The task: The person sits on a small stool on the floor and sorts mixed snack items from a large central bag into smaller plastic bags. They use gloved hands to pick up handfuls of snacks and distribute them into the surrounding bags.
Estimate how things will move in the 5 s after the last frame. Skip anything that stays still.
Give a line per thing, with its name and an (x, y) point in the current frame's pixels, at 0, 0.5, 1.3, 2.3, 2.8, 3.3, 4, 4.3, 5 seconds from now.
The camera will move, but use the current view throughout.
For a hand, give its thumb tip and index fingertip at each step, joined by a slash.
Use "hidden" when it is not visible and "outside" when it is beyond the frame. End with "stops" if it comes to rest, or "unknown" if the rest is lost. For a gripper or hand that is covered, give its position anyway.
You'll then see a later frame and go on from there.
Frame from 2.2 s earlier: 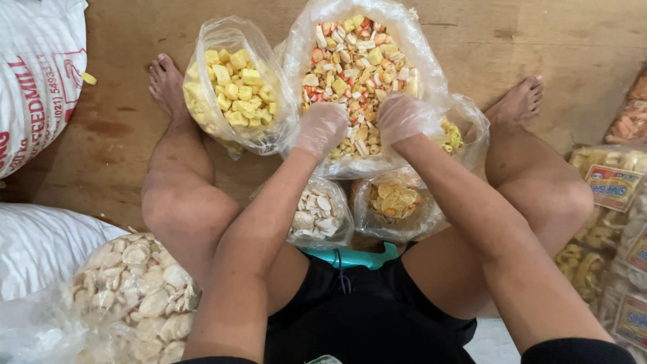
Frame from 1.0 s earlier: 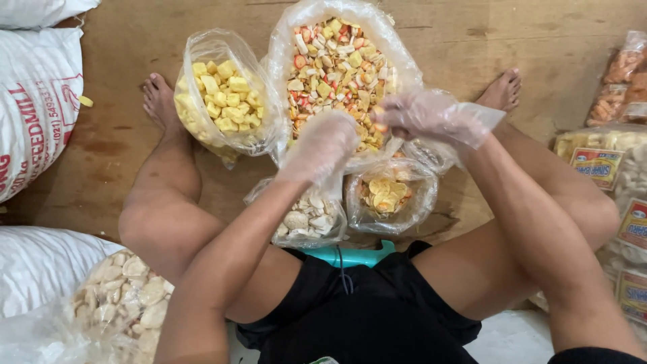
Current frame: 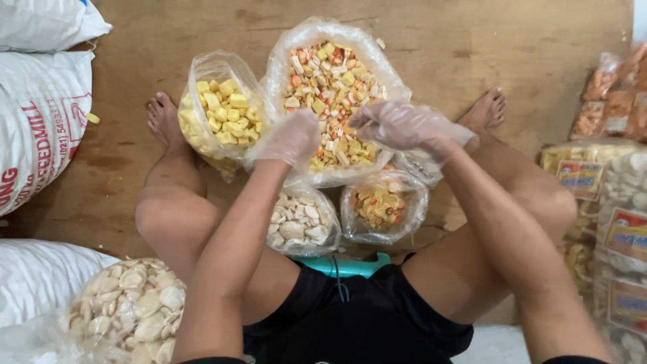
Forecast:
left hand: (308, 134)/(307, 141) (315, 149)/(313, 152) (318, 139)/(321, 141) (357, 213)/(361, 213) (326, 155)/(329, 157) (319, 153)/(329, 157) (319, 144)/(324, 149) (312, 121)/(319, 128) (325, 93)/(321, 113)
right hand: (354, 138)/(349, 131) (350, 123)/(347, 117) (377, 128)/(380, 138) (378, 189)/(398, 192) (362, 141)/(348, 140) (324, 132)/(317, 127) (317, 109)/(322, 113) (328, 101)/(325, 100) (339, 104)/(346, 120)

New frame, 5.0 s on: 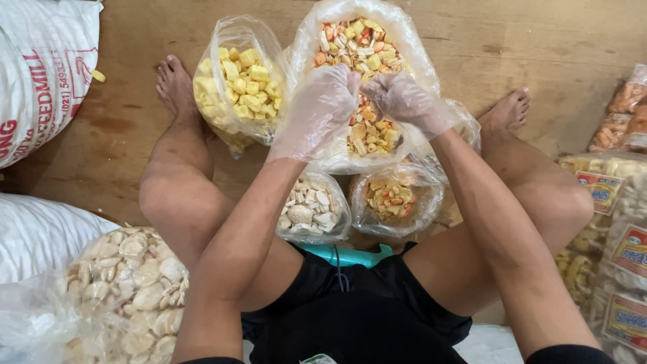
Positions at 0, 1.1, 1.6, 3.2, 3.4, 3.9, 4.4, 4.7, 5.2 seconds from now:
left hand: (358, 78)/(349, 99) (369, 96)/(372, 105) (332, 144)/(330, 148) (339, 145)/(336, 152) (350, 117)/(350, 133) (370, 126)/(373, 131) (397, 118)/(389, 124) (384, 98)/(389, 109) (379, 79)/(385, 98)
right hand: (366, 90)/(370, 109) (373, 134)/(382, 145) (375, 145)/(382, 153) (502, 138)/(479, 123) (460, 139)/(487, 109) (399, 142)/(401, 119) (423, 131)/(416, 127) (435, 123)/(429, 113) (382, 106)/(372, 107)

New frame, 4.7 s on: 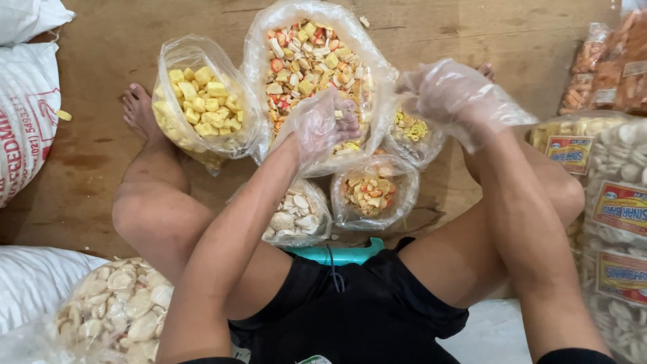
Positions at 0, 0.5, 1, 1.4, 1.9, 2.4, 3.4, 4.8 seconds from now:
left hand: (341, 97)/(349, 106) (331, 79)/(339, 97) (332, 129)/(340, 134) (325, 150)/(327, 156) (325, 132)/(324, 138) (299, 206)/(295, 209) (304, 112)/(303, 129) (308, 126)/(300, 140)
right hand: (391, 114)/(386, 105) (336, 105)/(329, 107) (419, 123)/(422, 121) (404, 107)/(401, 97) (372, 114)/(384, 106) (331, 119)/(332, 130) (300, 79)/(305, 91) (332, 106)/(326, 99)

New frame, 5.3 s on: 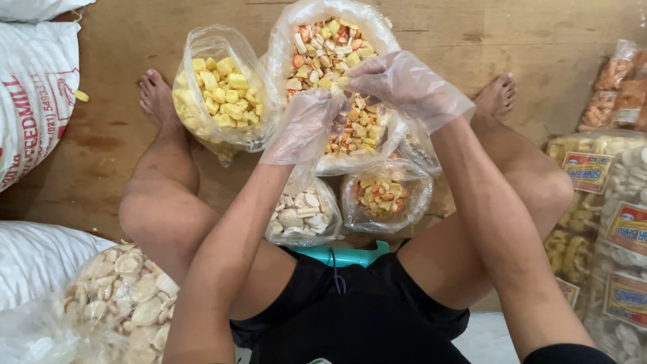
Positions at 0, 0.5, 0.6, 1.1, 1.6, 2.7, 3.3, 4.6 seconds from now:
pale yellow snack piece: (342, 84) (327, 93) (322, 91) (310, 85) (316, 80) hidden hidden hidden
left hand: (346, 99)/(349, 104) (317, 92)/(325, 91) (315, 97)/(322, 100) (322, 90)/(316, 99) (323, 90)/(321, 81) (325, 125)/(327, 128) (326, 127)/(327, 130) (349, 92)/(344, 90)
right hand: (346, 86)/(346, 87) (329, 105)/(338, 103) (330, 109)/(334, 102) (357, 112)/(363, 117) (334, 78)/(330, 73) (398, 180)/(397, 169) (362, 140)/(365, 148) (358, 107)/(355, 104)

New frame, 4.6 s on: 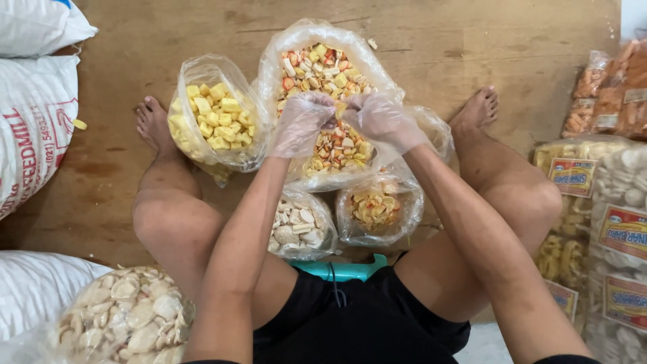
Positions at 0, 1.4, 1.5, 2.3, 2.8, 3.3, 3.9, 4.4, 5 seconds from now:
left hand: (338, 108)/(333, 106) (359, 147)/(350, 152) (346, 141)/(346, 142) (315, 120)/(316, 123) (332, 130)/(334, 133) (282, 104)/(267, 127) (308, 87)/(286, 124) (285, 112)/(284, 130) (333, 188)/(335, 188)
right hand: (348, 121)/(344, 118) (379, 129)/(349, 131) (389, 140)/(371, 134) (357, 149)/(357, 142) (353, 138)/(356, 144) (330, 131)/(320, 131) (308, 84)/(304, 88) (297, 125)/(292, 117) (294, 133)/(296, 126)

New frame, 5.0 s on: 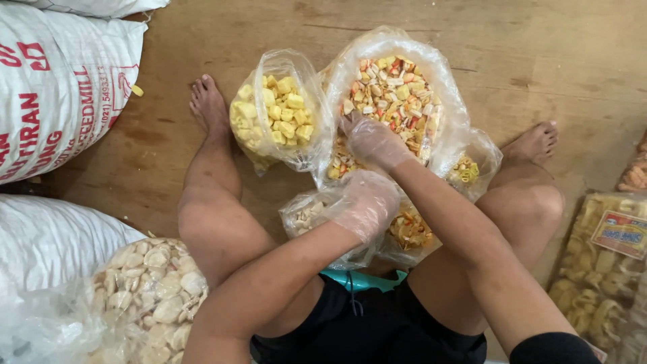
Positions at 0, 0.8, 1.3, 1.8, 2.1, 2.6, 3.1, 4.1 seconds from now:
handful of orange and white snack pieces: hidden (391, 94) (418, 97) (447, 120) (443, 207) hidden hidden hidden
left hand: (381, 199)/(380, 199) (375, 144)/(377, 153) (419, 114)/(420, 117) (408, 131)/(409, 141) (447, 213)/(431, 225) (423, 227)/(423, 223) (416, 212)/(410, 212) (362, 188)/(361, 196)
right hand: (349, 136)/(351, 129) (392, 97)/(387, 89) (416, 113)/(413, 107) (444, 131)/(443, 126) (436, 215)/(441, 219) (426, 224)/(438, 240) (432, 206)/(451, 208) (343, 144)/(351, 136)

